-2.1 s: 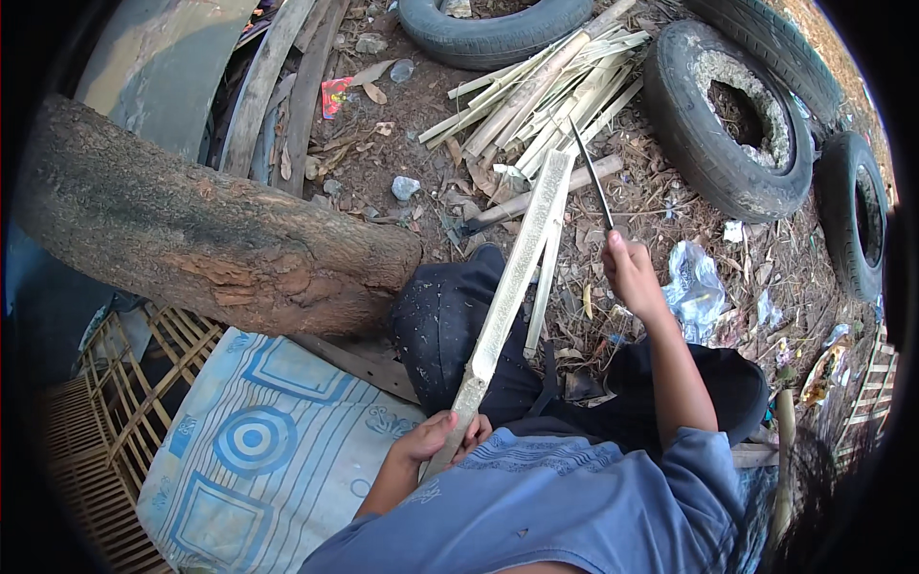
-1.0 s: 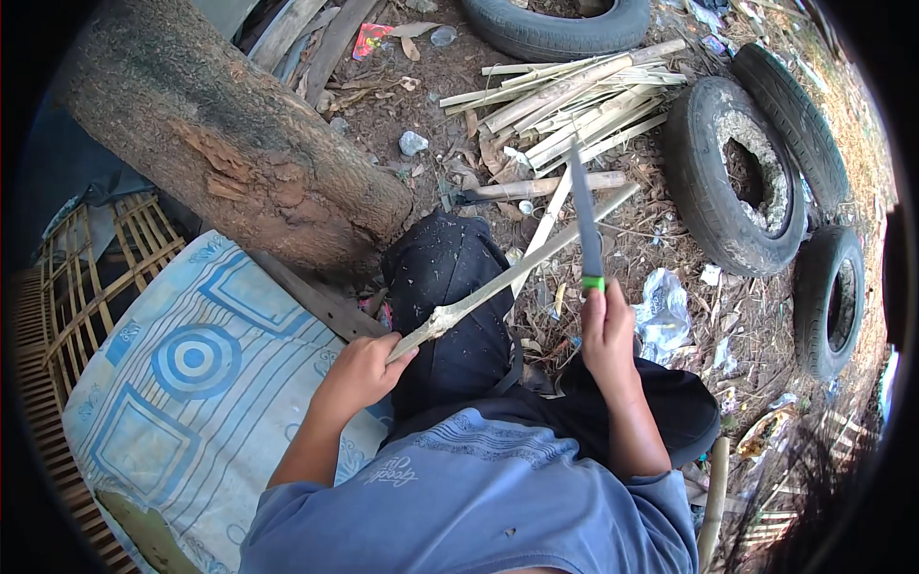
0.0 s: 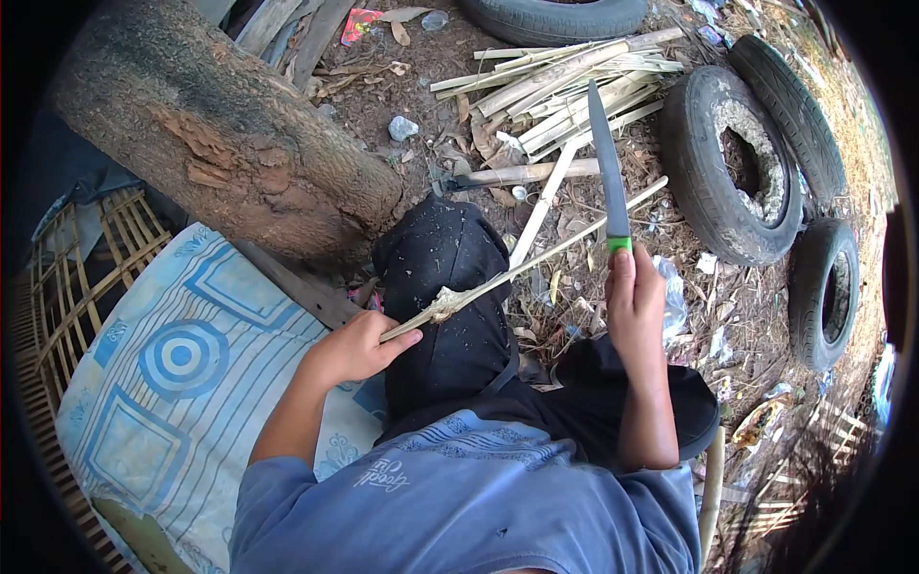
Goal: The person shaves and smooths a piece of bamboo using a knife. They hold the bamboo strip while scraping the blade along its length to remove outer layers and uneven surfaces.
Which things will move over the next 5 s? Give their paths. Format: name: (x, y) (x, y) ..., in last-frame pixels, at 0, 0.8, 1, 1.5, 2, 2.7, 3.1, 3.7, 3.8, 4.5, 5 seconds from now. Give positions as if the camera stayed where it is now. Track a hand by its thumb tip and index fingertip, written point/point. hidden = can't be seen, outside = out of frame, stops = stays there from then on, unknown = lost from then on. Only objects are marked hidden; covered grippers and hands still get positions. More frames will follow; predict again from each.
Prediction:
green-handled knife: (613, 194) (589, 199) (492, 272) (517, 249) (569, 251) (513, 289) (508, 296) (506, 296) (524, 288) stops
split bamboo strip with a knot: (488, 286) (487, 277) (493, 278) (487, 283) (487, 281) (500, 292) stops
right hand: (604, 258)/(598, 275) (605, 259)/(606, 278) (532, 313)/(547, 316) (552, 298)/(559, 309) (568, 312)/(569, 320) (542, 336)/(545, 345) (528, 343)/(527, 350) (528, 344)/(525, 357) (533, 341)/(531, 349) (534, 337)/(520, 360) (534, 338)/(523, 360)

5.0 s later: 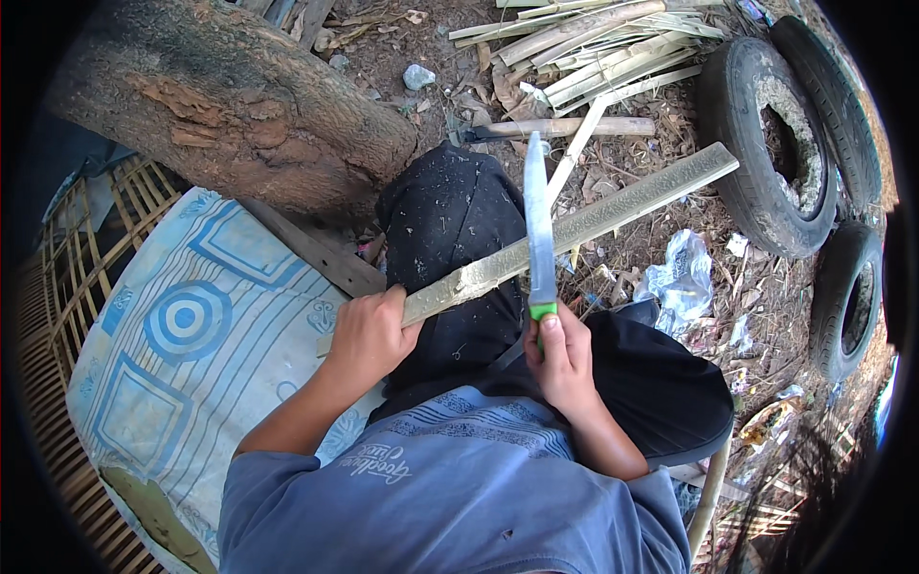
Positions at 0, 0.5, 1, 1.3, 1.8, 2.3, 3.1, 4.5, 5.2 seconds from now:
green-handled knife: (541, 251) (505, 272) (507, 275) (466, 282) (473, 272) (528, 238) (624, 170) (823, 160) (493, 249)
split bamboo strip with a knot: (518, 257) (520, 254) (520, 254) (517, 255) (517, 253) (515, 252) (494, 238) (510, 244) (520, 253)
left hand: (419, 311)/(396, 313) (417, 312)/(396, 313) (418, 313)/(398, 313) (417, 316)/(398, 313) (421, 314)/(401, 313) (415, 311)/(397, 311) (415, 317)/(392, 325) (438, 314)/(393, 297) (449, 323)/(408, 332)
right hand: (545, 313)/(532, 336) (526, 329)/(525, 347) (520, 340)/(528, 324) (499, 341)/(519, 333) (505, 319)/(533, 321) (555, 291)/(580, 309) (617, 199)/(615, 233) (811, 194)/(797, 233) (515, 289)/(546, 299)

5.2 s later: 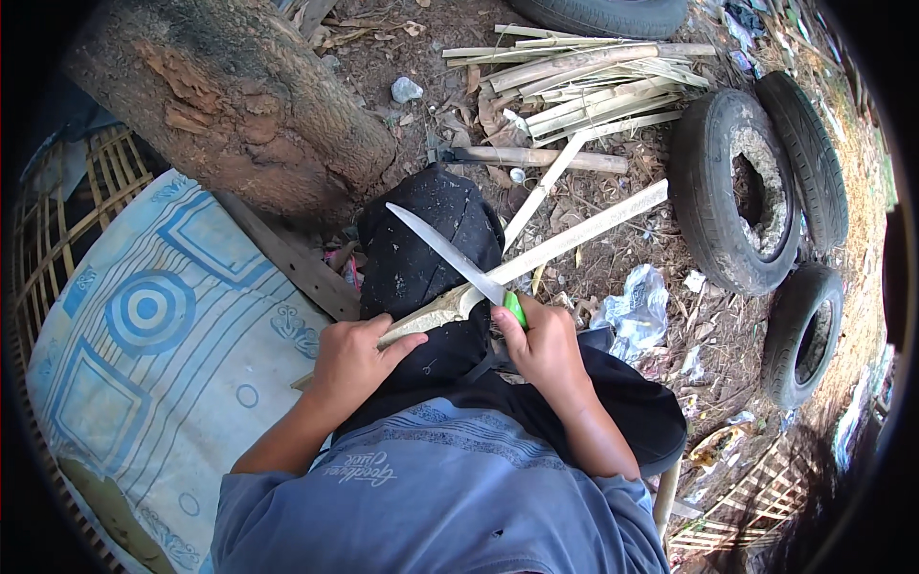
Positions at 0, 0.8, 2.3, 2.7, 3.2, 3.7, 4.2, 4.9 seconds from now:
green-handled knife: (471, 273) (544, 239) (774, 338) (764, 335) (745, 331) (627, 338) (724, 232) (466, 231)
split bamboo strip with a knot: (495, 278) (494, 277) (727, 227) (712, 209) (692, 216) (460, 313) (435, 239) (466, 250)
left hand: (423, 340)/(382, 345) (424, 336)/(383, 344) (385, 294)/(395, 237) (411, 345)/(424, 294) (364, 280)/(360, 238) (395, 328)/(426, 259) (380, 296)/(367, 300) (425, 299)/(406, 304)
right hand: (490, 313)/(516, 323) (555, 284)/(563, 301) (692, 337)/(705, 353) (681, 335)/(694, 352) (655, 338)/(673, 355) (597, 388)/(604, 380) (667, 296)/(641, 299) (506, 262)/(539, 264)

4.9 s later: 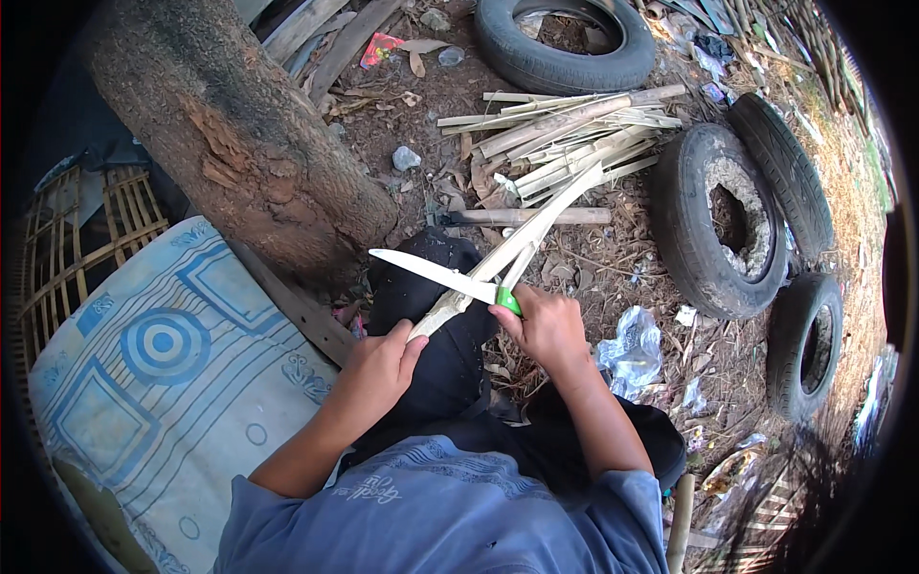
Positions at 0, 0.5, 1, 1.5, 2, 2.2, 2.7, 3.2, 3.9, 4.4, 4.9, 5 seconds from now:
green-handled knife: (459, 281) (508, 250) (703, 210) (484, 260) (616, 220) (470, 270) (682, 225) (574, 179) (451, 277) (670, 220) (483, 240) (584, 207)
right hand: (495, 307)/(525, 308) (532, 282)/(558, 291) (697, 234)/(693, 263) (519, 271)/(549, 276) (615, 249)/(617, 271) (496, 301)/(526, 311) (680, 240)/(673, 277) (577, 205)/(587, 227) (482, 302)/(515, 307) (669, 244)/(669, 276) (524, 257)/(547, 274) (578, 239)/(592, 264)

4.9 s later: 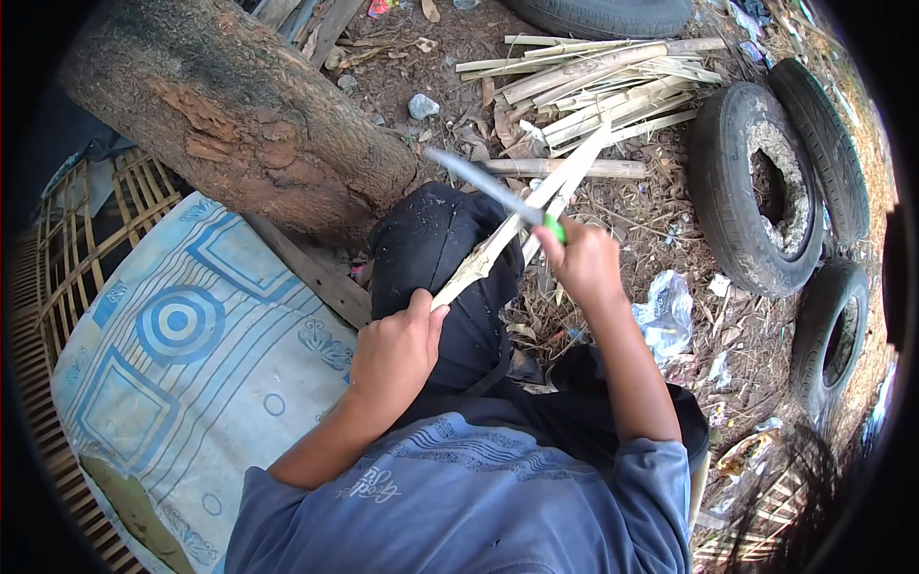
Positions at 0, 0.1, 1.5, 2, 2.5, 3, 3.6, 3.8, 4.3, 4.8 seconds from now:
green-handled knife: (505, 197) (620, 163) (575, 233) (540, 244) (636, 200) (523, 237) (527, 246) (529, 251) (514, 268) (510, 271)
right hand: (552, 217)/(577, 236) (612, 199)/(627, 227) (598, 264)/(575, 308) (569, 280)/(549, 319) (641, 237)/(608, 264) (568, 266)/(549, 299) (553, 281)/(538, 326) (555, 287)/(541, 330) (550, 301)/(537, 343) (545, 304)/(533, 349)

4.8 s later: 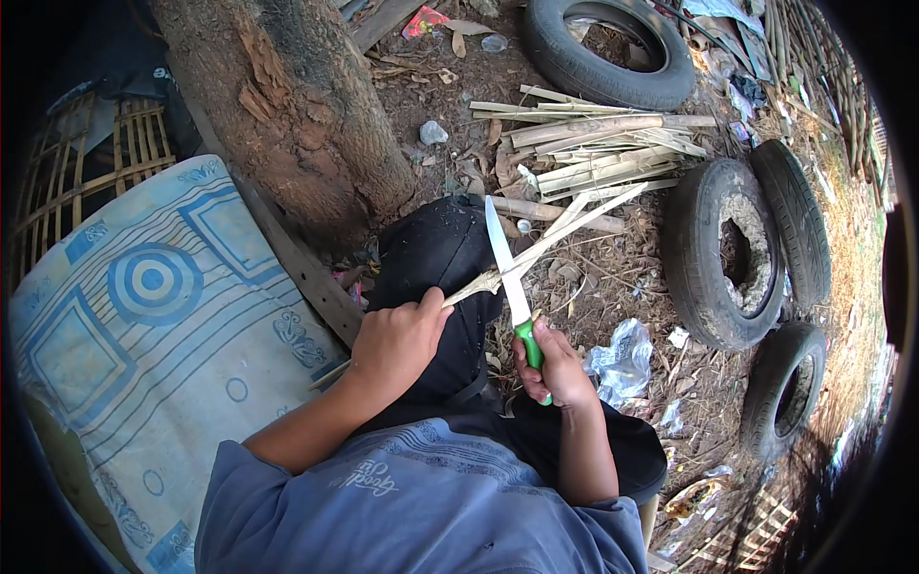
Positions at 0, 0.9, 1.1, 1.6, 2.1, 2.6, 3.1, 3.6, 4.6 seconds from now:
green-handled knife: (511, 284) (514, 288) (515, 282) (529, 278) (509, 282) (515, 282) (508, 293) (503, 291) (559, 276)
split bamboo strip with a knot: (491, 280) (491, 279) (492, 276) (501, 272) (482, 277) (483, 283) (513, 272) (518, 271) (503, 278)
left hand: (447, 311)/(428, 315) (451, 308)/(431, 311) (456, 307)/(436, 306) (456, 307)/(438, 306) (451, 307)/(430, 306) (389, 339)/(373, 335) (410, 332)/(393, 337) stops
right hand: (539, 317)/(522, 357) (539, 314)/(522, 354) (540, 311)/(525, 350) (543, 310)/(526, 346) (531, 312)/(513, 346) (532, 314)/(514, 348) (538, 318)/(520, 353) (532, 321)/(515, 354) (560, 315)/(539, 340)

